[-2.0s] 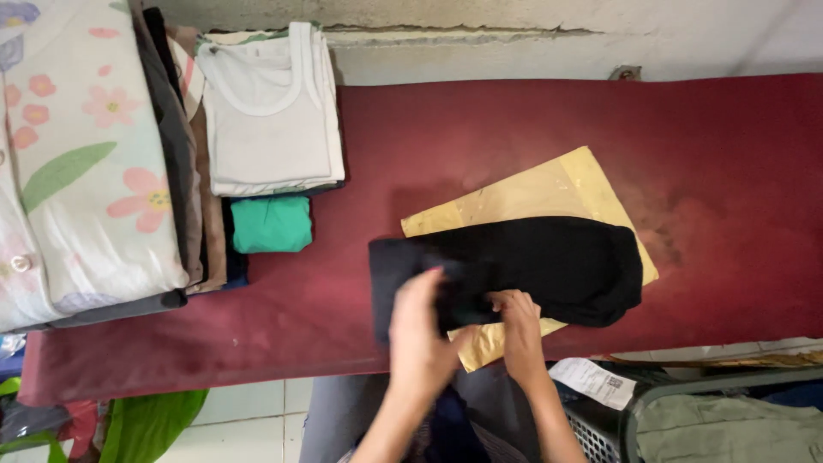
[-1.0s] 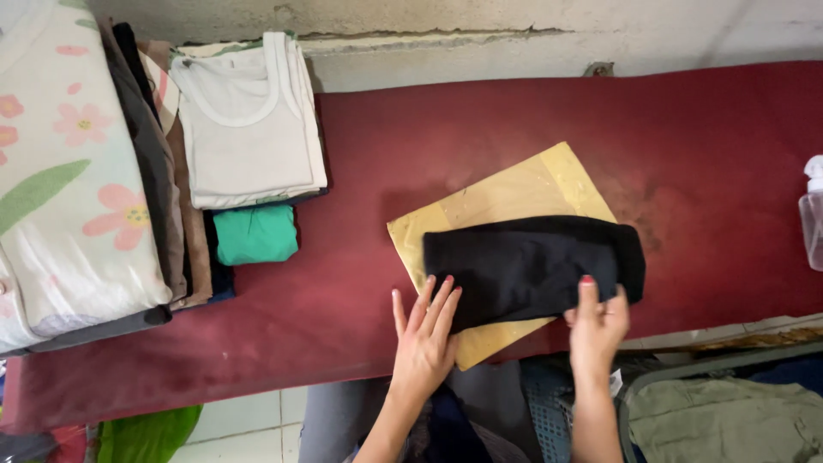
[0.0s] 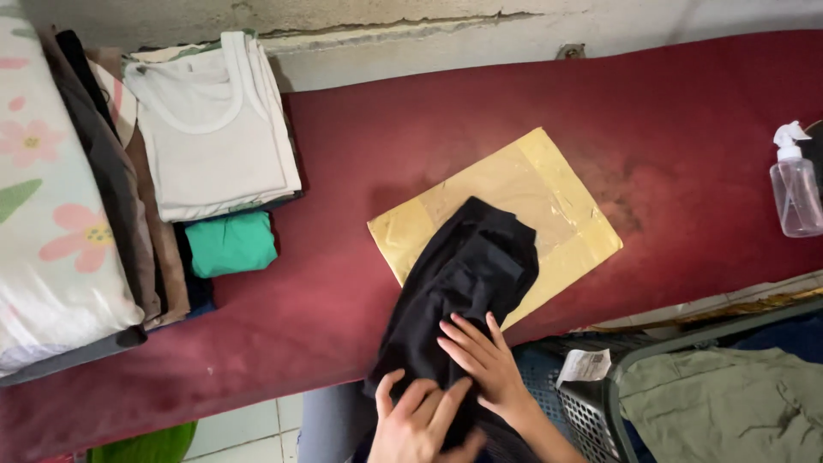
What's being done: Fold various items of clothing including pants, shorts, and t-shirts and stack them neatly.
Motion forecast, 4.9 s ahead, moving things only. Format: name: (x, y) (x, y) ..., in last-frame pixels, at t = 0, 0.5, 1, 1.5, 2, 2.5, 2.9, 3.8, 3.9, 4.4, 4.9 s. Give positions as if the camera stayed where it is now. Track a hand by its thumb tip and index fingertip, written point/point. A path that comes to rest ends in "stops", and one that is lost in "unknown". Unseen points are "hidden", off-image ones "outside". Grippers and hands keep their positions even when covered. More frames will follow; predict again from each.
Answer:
black pants: (457, 302) (488, 317) (500, 259) (499, 254) (471, 268) (213, 134) (167, 113) (201, 98) (213, 102) (181, 107) (181, 106)
left hand: (468, 426)/(451, 371) (432, 347)/(455, 304) (472, 264)/(460, 265) (459, 246)/(448, 248) (442, 272)/(414, 262) (164, 157)/(147, 151) (174, 140)/(102, 117) (256, 127)/(224, 86) (258, 130)/(227, 89) (247, 132)/(213, 93) (423, 267)/(387, 226)
right hand: (460, 377)/(445, 332) (508, 357)/(495, 332) (547, 253)/(545, 259) (540, 238)/(546, 250) (506, 270)/(513, 274) (292, 139)/(310, 142) (231, 70)/(241, 25) (225, 41)/(230, 42) (233, 49)/(239, 44) (287, 182)/(291, 140) (451, 295)/(469, 254)

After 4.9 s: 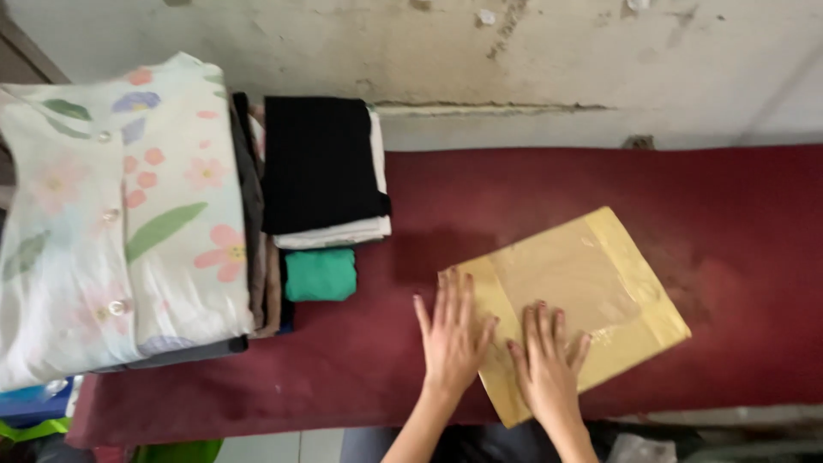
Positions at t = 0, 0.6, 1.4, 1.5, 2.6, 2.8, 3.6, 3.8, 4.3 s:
black pants: (321, 163) (321, 163) (321, 163) (321, 163) (362, 178) (407, 262) (498, 335) (496, 334) (503, 332)
left hand: (488, 314)/(458, 274) (498, 324)/(479, 285) (498, 325)/(479, 285) (495, 324)/(477, 284) (364, 204)/(343, 190) (476, 360)/(479, 354) (478, 325)/(442, 308) (476, 320)/(455, 306) (516, 339)/(503, 313)
right hand: (509, 346)/(529, 307) (537, 349)/(547, 319) (544, 353)/(546, 324) (545, 354)/(546, 325) (548, 361)/(548, 335) (554, 377)/(553, 341) (519, 381)/(560, 335) (480, 378)/(525, 328) (500, 358)/(543, 315)

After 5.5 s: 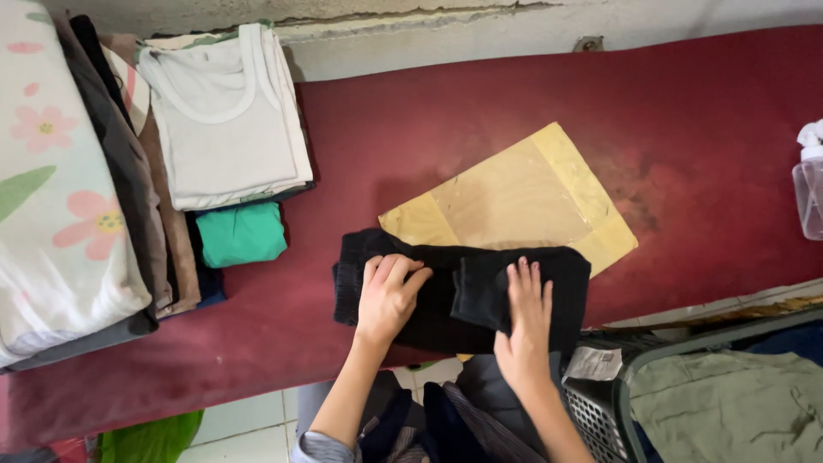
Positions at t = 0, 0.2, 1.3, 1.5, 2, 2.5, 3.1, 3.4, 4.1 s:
black pants: (460, 293) (456, 296) (401, 286) (358, 283) (392, 303) (385, 314) (239, 111) (247, 118) (250, 148)
left hand: (417, 281)/(427, 270) (422, 283)/(426, 271) (411, 326)/(409, 305) (368, 310)/(375, 293) (390, 336)/(391, 321) (372, 351)/(360, 351) (160, 98)/(143, 105) (196, 111)/(157, 61) (324, 211)/(292, 171)
right hand: (499, 322)/(512, 266) (470, 333)/(483, 272) (465, 282)/(470, 246) (398, 268)/(407, 245) (442, 279)/(441, 276) (409, 304)/(426, 292) (267, 95)/(281, 103) (269, 120)/(284, 108) (349, 256)/(356, 216)

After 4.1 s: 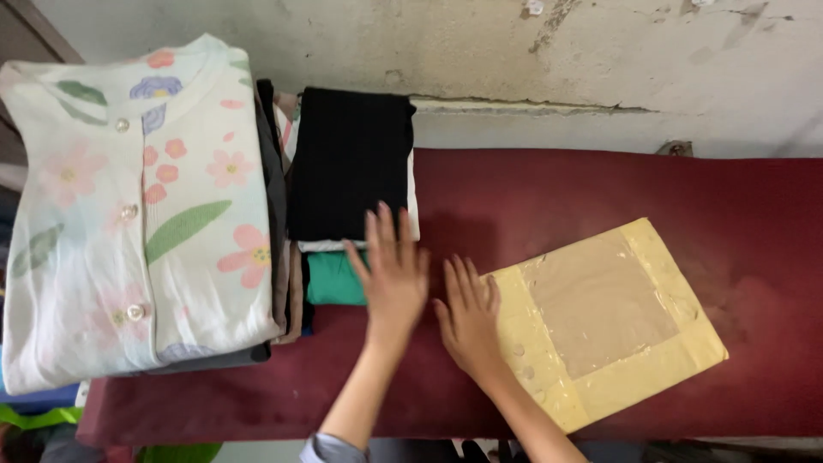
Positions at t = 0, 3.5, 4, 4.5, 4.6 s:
right hand: (437, 297)/(449, 260) outside outside outside outside

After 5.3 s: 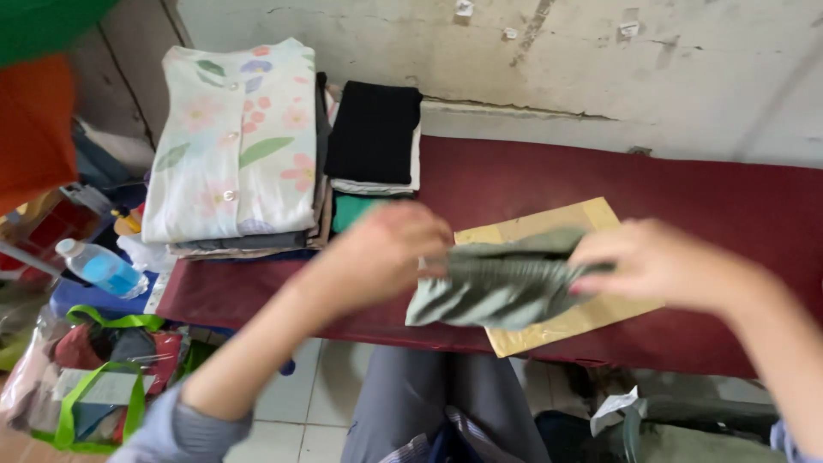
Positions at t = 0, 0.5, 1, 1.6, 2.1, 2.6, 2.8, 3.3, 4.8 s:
sage green shorts: (502, 280) (509, 226) (485, 221) (483, 238) (533, 260) (522, 271) (560, 183) (473, 253) (473, 263)
left hand: (440, 273)/(435, 256) (455, 140)/(441, 127) (436, 294)/(444, 276) (448, 299)/(429, 280) (445, 242)/(483, 227) (479, 225)/(464, 208) (494, 149)/(504, 112) (405, 295)/(419, 271) (429, 343)/(446, 310)
right hand: (587, 291)/(578, 277) (646, 136)/(640, 143) (537, 317)/(547, 288) (504, 301)/(508, 288) (622, 220)/(605, 223) (611, 245)/(620, 244) (646, 171)/(655, 168) (477, 345)/(481, 305) (535, 264)/(542, 270)

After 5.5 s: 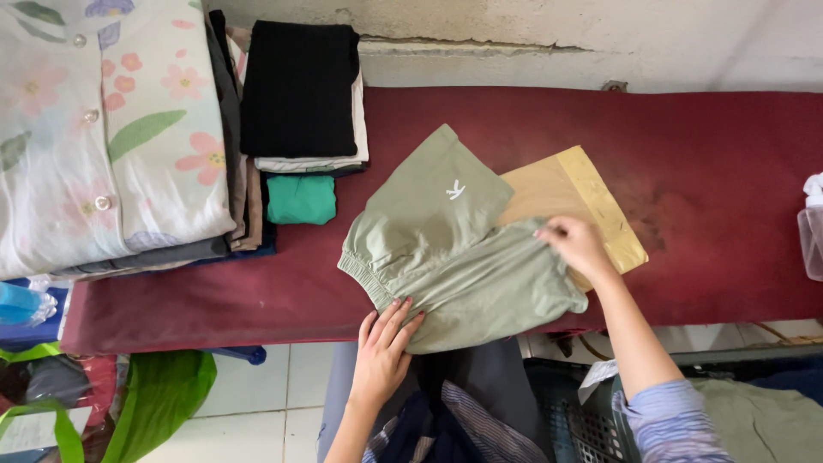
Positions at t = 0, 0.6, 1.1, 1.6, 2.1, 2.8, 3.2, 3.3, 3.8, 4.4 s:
sage green shorts: (453, 251) (452, 249) (451, 250) (453, 250) (453, 251) (462, 292) (444, 280) (446, 282) (442, 279) (446, 243)
left hand: (402, 351)/(420, 313) (404, 349)/(419, 313) (401, 351)/(418, 314) (404, 351)/(420, 313) (400, 350)/(420, 313) (412, 384)/(407, 361) (378, 343)/(371, 336) (376, 342)/(371, 339) (373, 345)/(365, 342) (369, 326)/(359, 304)
right hand: (545, 228)/(547, 226) (583, 297)/(571, 293) (584, 287)/(574, 276) (588, 287)/(578, 279) (608, 287)/(607, 279) (643, 321)/(646, 312) (485, 190)/(488, 186) (468, 189)/(471, 185) (455, 199)/(452, 178) (506, 168)/(497, 156)

